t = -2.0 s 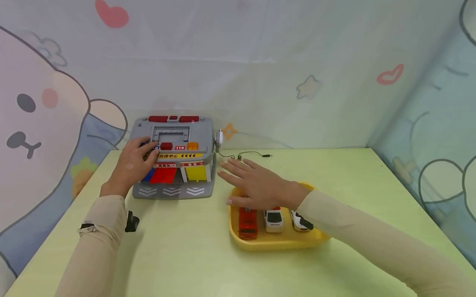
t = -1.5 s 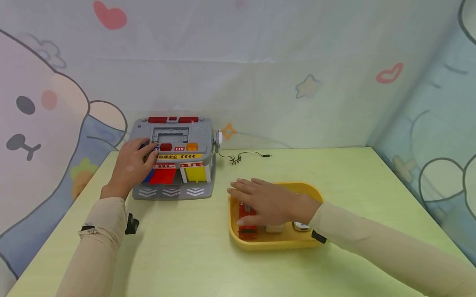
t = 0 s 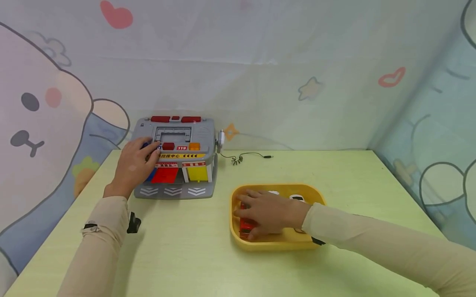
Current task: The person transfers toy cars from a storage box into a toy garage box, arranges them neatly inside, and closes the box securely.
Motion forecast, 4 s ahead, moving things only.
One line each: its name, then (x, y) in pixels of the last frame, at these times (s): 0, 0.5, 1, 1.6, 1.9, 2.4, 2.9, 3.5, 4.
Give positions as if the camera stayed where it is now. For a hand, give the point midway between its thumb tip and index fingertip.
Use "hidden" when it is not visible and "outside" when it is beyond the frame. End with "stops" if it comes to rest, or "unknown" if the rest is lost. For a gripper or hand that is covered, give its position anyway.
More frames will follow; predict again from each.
red toy fire truck: (247, 222) (247, 222) (247, 223) (248, 219) (249, 215) (246, 205) (238, 202) (217, 199) (204, 199)
right hand: (239, 221) (241, 224) (242, 226) (243, 222) (244, 218) (241, 207) (234, 203) (214, 202) (202, 202)

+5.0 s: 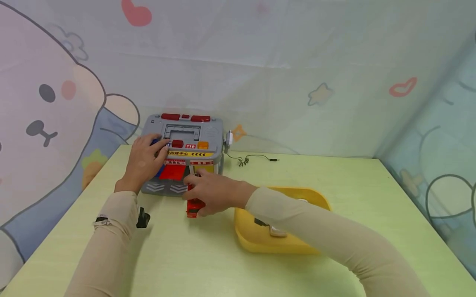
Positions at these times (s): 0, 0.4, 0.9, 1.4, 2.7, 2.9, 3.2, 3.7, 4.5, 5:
red toy fire truck: (194, 203) (191, 204) (190, 206) (185, 205) (175, 202) (174, 203) (174, 201) stops
right hand: (192, 205) (190, 205) (189, 207) (185, 206) (175, 203) (175, 203) (176, 200) stops

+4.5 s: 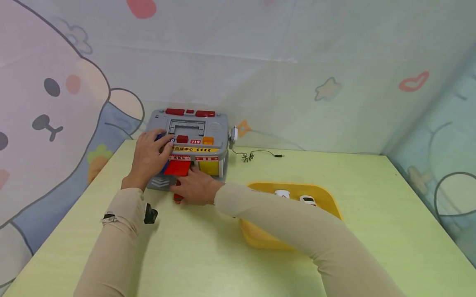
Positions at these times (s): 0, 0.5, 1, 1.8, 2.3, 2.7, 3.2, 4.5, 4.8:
right hand: (180, 195) (181, 194) (180, 191) (182, 185) (179, 185) (186, 186) (183, 189) (191, 185) (195, 182)

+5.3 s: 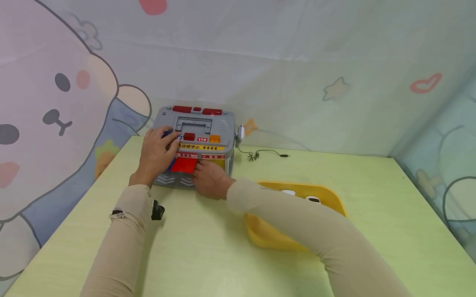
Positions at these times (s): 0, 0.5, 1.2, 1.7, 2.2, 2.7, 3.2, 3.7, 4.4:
right hand: (200, 180) (188, 193) (189, 193) (191, 189) (190, 188) (192, 186) stops

